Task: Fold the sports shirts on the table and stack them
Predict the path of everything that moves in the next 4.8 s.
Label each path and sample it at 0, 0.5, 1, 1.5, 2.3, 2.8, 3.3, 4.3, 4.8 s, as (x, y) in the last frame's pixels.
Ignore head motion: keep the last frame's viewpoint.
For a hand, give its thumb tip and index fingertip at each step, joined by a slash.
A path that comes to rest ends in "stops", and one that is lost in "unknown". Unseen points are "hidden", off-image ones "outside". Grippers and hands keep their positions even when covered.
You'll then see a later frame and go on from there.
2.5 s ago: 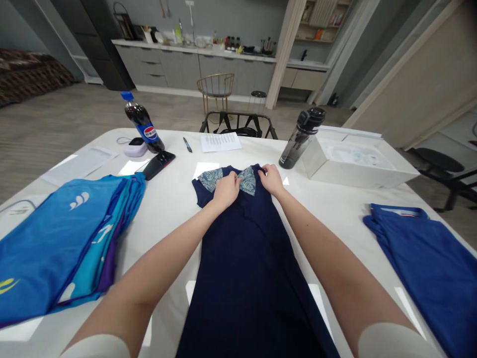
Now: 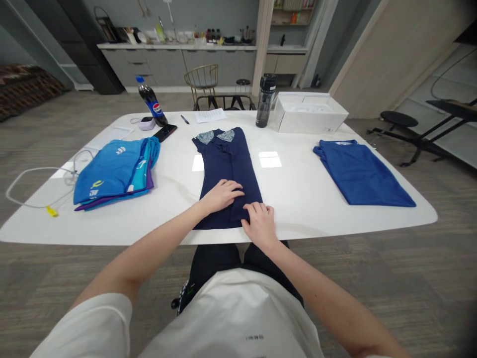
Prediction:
navy sports shirt: (228, 174) (231, 177) (233, 179) (236, 187) (236, 188) (234, 177) (243, 189) (239, 171) (243, 178)
left hand: (232, 197)/(243, 195) (241, 213)/(246, 212) (244, 216)/(243, 217) (220, 147)/(219, 144) (202, 139)/(195, 138) (214, 120)/(211, 122) (230, 143)/(231, 140) (238, 211)/(239, 203) (238, 216)/(245, 213)
right hand: (246, 218)/(243, 209) (272, 218)/(265, 211) (268, 217)/(266, 214) (250, 160)/(252, 162) (221, 132)/(218, 128) (213, 125)/(212, 126) (241, 135)/(243, 135) (243, 186)/(237, 188) (251, 203)/(249, 201)

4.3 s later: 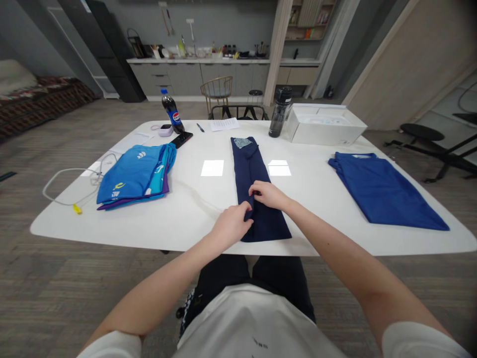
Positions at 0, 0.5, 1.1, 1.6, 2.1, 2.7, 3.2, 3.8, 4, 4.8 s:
navy sports shirt: (253, 181) (257, 187) (257, 191) (256, 193) (253, 160) (250, 167) (251, 167) (248, 158) (249, 161) (253, 195)
left hand: (251, 222)/(253, 213) (251, 227)/(257, 224) (244, 235)/(256, 239) (246, 228)/(253, 230) (245, 135)/(244, 135) (236, 141)/(236, 134) (243, 149)/(244, 143) (246, 172)/(241, 164) (244, 183)/(244, 176) (236, 185)/(234, 184)
right hand: (256, 196)/(250, 198) (264, 214)/(261, 212) (288, 232)/(275, 235) (278, 232)/(271, 232) (261, 136)/(260, 141) (259, 142)/(261, 140) (257, 149)/(258, 145) (252, 171)/(255, 162) (258, 183)/(258, 176) (270, 189)/(272, 193)

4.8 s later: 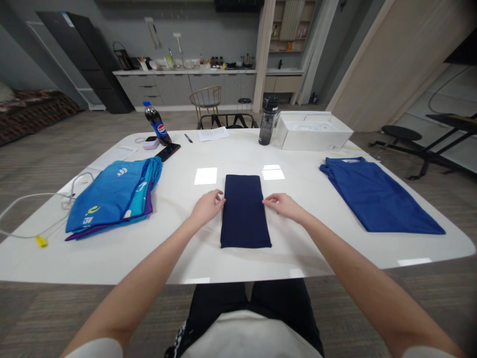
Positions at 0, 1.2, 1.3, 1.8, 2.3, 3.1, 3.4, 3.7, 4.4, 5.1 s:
navy sports shirt: (244, 210) (330, 227) (374, 233) (448, 200) (372, 194) hidden hidden hidden (366, 184) (366, 184)
blue Yantai marathon shirt: (107, 192) (107, 192) (107, 192) hidden hidden (111, 191) (118, 187) (101, 186) (202, 206) (234, 196)
left hand: (225, 201)/(224, 199) (326, 185)/(319, 181) (370, 188)/(358, 182) (418, 153)/(408, 152) (334, 177)/(333, 174) (156, 182)/(157, 175) (115, 186)/(117, 187) (130, 187)/(136, 187) (203, 194)/(190, 187) (237, 180)/(233, 173)
right hand: (262, 202)/(265, 206) (352, 203)/(343, 200) (403, 207)/(383, 202) (455, 152)/(449, 153) (368, 179)/(366, 174) (191, 195)/(190, 198) (148, 198)/(148, 201) (153, 186)/(157, 185) (242, 208)/(238, 204) (244, 210)/(242, 204)

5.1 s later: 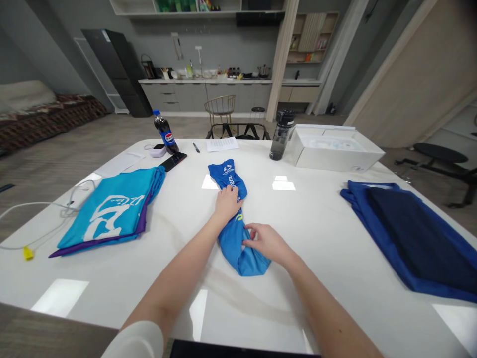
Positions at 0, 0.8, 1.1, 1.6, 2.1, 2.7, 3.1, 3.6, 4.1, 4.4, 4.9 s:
blue Yantai marathon shirt: (237, 219) (241, 233) (243, 227) (242, 225) (235, 213) (232, 217) (238, 208) (241, 211) (250, 201) (248, 194) (247, 194)
left hand: (241, 200)/(238, 191) (251, 200)/(250, 191) (237, 180)/(242, 180) (237, 198)/(240, 191) (199, 167)/(199, 164) (210, 180)/(213, 177) (219, 183)/(218, 178) (223, 186)/(214, 179) (236, 173)/(227, 167) (249, 193)/(250, 186) (250, 206)/(256, 195)
right hand: (246, 241)/(244, 231) (263, 200)/(266, 201) (259, 190)/(260, 192) (251, 184)/(254, 188) (245, 166)/(245, 162) (233, 192)/(229, 189) (311, 187)/(307, 187) (247, 190)/(250, 185) (259, 178)/(262, 172) (260, 176)/(264, 168) (266, 204)/(269, 203)

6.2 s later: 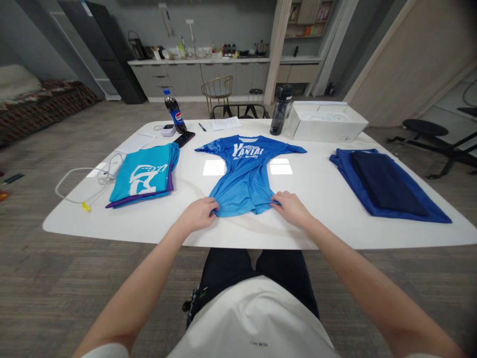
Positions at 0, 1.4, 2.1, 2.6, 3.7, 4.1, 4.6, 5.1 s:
blue Yantai marathon shirt: (244, 174) (259, 194) (256, 196) (256, 193) stops
left hand: (212, 213)/(218, 213) (257, 210)/(257, 195) (215, 156)/(206, 151) (227, 148)/(221, 146) (242, 163)/(238, 156) (242, 172)/(239, 165) (237, 203)/(238, 191) (251, 234)/(251, 217)
right hand: (271, 204)/(271, 203) (281, 195)/(288, 187) (288, 156)/(299, 154) (284, 145)/(293, 145) (267, 159)/(268, 154) (278, 169)/(280, 162) (278, 192)/(279, 181) (290, 229)/(292, 213)

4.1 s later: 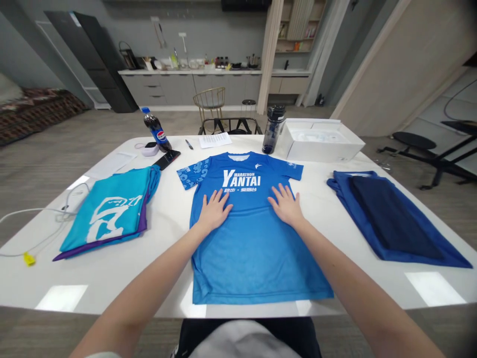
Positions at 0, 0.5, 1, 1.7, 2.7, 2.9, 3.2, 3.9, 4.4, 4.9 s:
blue Yantai marathon shirt: (248, 224) (248, 224) (248, 224) (248, 224) (248, 224) (248, 224) (248, 224) (258, 215) (257, 210) (244, 200)
left hand: (230, 204)/(227, 193) (223, 250)/(224, 231) (238, 300)/(239, 269) (234, 204)/(229, 193) (222, 171)/(217, 165) (227, 173)/(222, 166) (251, 183)/(249, 174) (257, 157)/(257, 156) (261, 156)/(262, 156) (240, 145)/(244, 150)
right hand: (271, 199)/(273, 189) (271, 230)/(273, 214) (287, 284)/(288, 258) (271, 196)/(279, 189) (277, 170)/(286, 166) (276, 170)/(285, 167) (277, 170)/(286, 167) (304, 170)/(305, 169) (303, 168)/(304, 172) (245, 135)/(246, 139)

